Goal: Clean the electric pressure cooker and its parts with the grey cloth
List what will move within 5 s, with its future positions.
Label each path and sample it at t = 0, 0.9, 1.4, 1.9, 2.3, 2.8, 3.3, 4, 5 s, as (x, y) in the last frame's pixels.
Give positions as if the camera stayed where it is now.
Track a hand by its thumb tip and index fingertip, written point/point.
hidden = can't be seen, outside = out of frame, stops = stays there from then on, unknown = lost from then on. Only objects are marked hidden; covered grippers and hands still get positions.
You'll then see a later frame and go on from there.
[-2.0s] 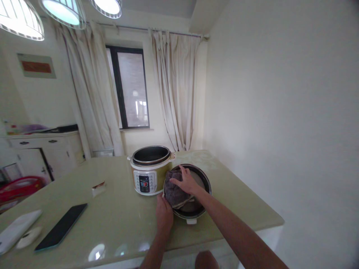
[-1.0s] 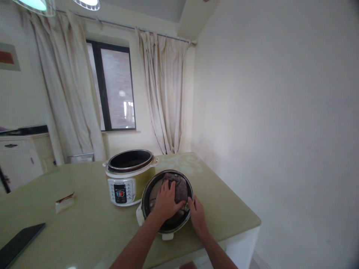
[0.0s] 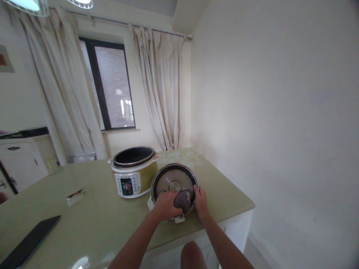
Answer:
grey cloth: (182, 200) (158, 195) (159, 196) (170, 197) (174, 193) (176, 190) (205, 191) (174, 196) (171, 206)
round pressure cooker lid: (174, 191) (180, 167) (183, 158) stops
copper inner pot with black lining: (134, 156) (134, 156) (134, 156) (134, 156) (134, 155) (133, 144) (166, 194) (173, 205) (175, 204)
left hand: (179, 209)/(178, 199) (152, 202)/(151, 189) (155, 203)/(153, 187) (157, 178)/(160, 171) (145, 160)/(137, 165) (130, 127)/(122, 136) (175, 200)/(161, 207) (180, 217)/(170, 222) (155, 191)/(159, 179)

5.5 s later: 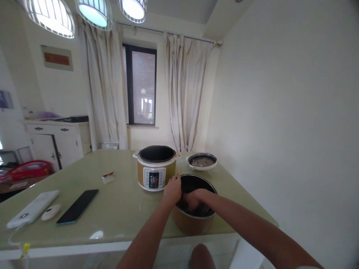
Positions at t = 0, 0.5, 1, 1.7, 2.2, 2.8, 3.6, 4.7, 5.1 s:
grey cloth: (188, 205) (188, 206) (189, 207) (193, 193) (195, 185) (200, 208) (196, 205) (195, 197) (195, 208)
left hand: (175, 187)/(180, 176) (176, 187)/(179, 176) (175, 188)/(179, 176) (176, 189)/(180, 176) (176, 188)/(181, 177) (175, 189)/(180, 177) (181, 177)/(182, 179) (176, 186)/(181, 177) (180, 183)/(181, 177)
right hand: (184, 210)/(176, 200) (193, 214)/(185, 212) (196, 222)/(190, 221) unknown

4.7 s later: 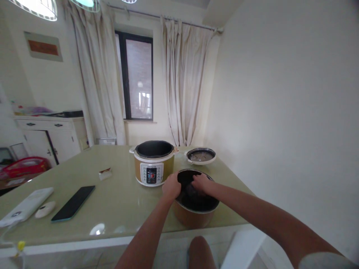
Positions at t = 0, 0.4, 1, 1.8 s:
grey cloth: (194, 191) (193, 202) (188, 201) (200, 194)
right hand: (196, 194)/(193, 189) (190, 206)/(184, 203) (193, 208)/(184, 208) (205, 196)/(202, 191)

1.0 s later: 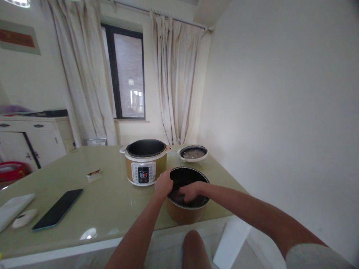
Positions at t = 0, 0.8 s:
grey cloth: (181, 197) (192, 190)
right hand: (185, 204)/(177, 205) (197, 192)/(194, 187)

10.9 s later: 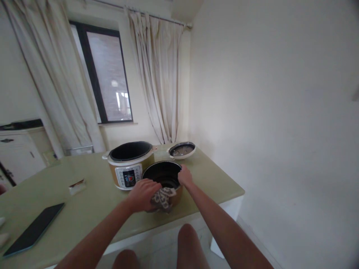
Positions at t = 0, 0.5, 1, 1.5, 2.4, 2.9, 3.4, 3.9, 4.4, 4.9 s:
grey cloth: (162, 199) (169, 196) (164, 199) (177, 191) (178, 188) (161, 197) (172, 194) (179, 186) (163, 194) (181, 194)
copper inner pot with black lining: (163, 184) (164, 183) (169, 186) (166, 183) (170, 185) (172, 186) (173, 183) (169, 179) (174, 184) (173, 183)
left hand: (156, 205)/(159, 193) (167, 200)/(165, 192) (162, 204)/(161, 194) (180, 192)/(174, 187) (181, 191)/(174, 185) (155, 196)/(158, 189) (171, 200)/(168, 189) (177, 189)/(171, 183) (162, 194)/(162, 185) (181, 198)/(175, 186)

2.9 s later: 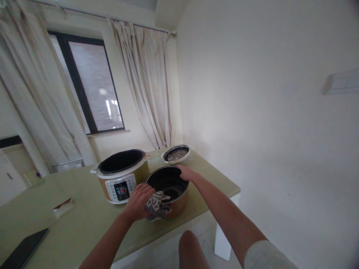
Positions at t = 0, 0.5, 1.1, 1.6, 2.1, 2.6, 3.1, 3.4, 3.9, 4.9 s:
grey cloth: (157, 205) (169, 202) (175, 191) (159, 202) (177, 200) (161, 204) (175, 203) (154, 206) (156, 202) (161, 196)
copper inner pot with black lining: (169, 192) (169, 189) (165, 185) (171, 190) (170, 189) (173, 190) (170, 191) stops
left hand: (151, 206)/(154, 197) (168, 208)/(164, 196) (174, 196)/(167, 189) (158, 202)/(157, 193) (178, 204)/(171, 192) (163, 204)/(160, 196) (173, 211)/(168, 197) (153, 205)/(153, 197) unknown
right hand: (181, 178)/(175, 169) (183, 178)/(181, 175) (182, 175)/(182, 176) (185, 178)/(181, 175) stops

